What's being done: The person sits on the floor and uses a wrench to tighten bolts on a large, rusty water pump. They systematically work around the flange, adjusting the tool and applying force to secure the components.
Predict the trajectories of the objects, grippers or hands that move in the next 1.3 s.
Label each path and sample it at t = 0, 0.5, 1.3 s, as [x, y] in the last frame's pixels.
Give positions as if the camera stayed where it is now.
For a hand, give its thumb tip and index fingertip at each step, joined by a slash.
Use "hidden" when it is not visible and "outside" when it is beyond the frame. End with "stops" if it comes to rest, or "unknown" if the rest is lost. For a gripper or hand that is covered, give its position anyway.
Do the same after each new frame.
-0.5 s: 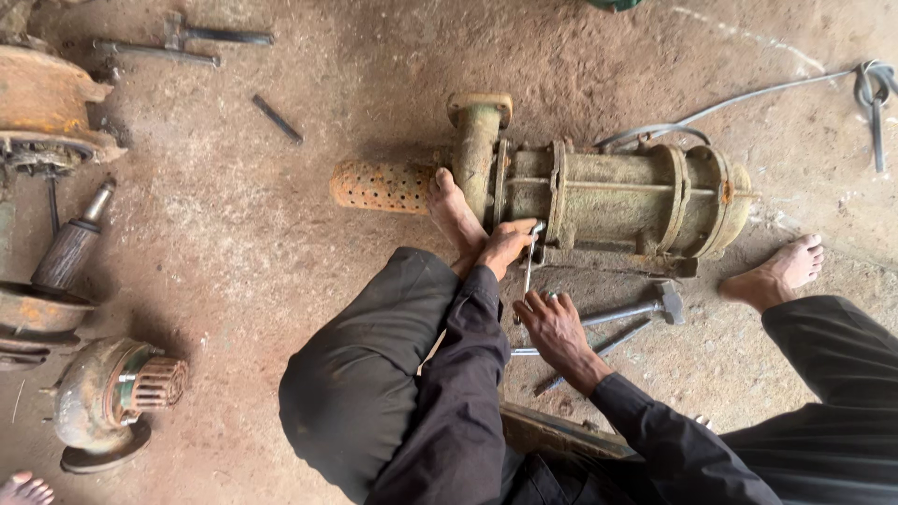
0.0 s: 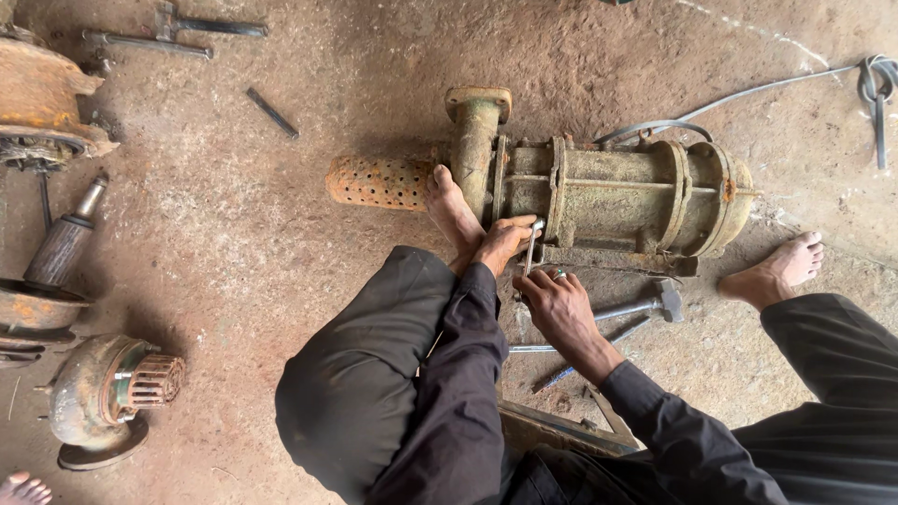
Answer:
silver wrench: [529, 257] [537, 191] [550, 195]
right hand: [525, 294]/[516, 280] [532, 162]/[538, 167] [560, 167]/[562, 171]

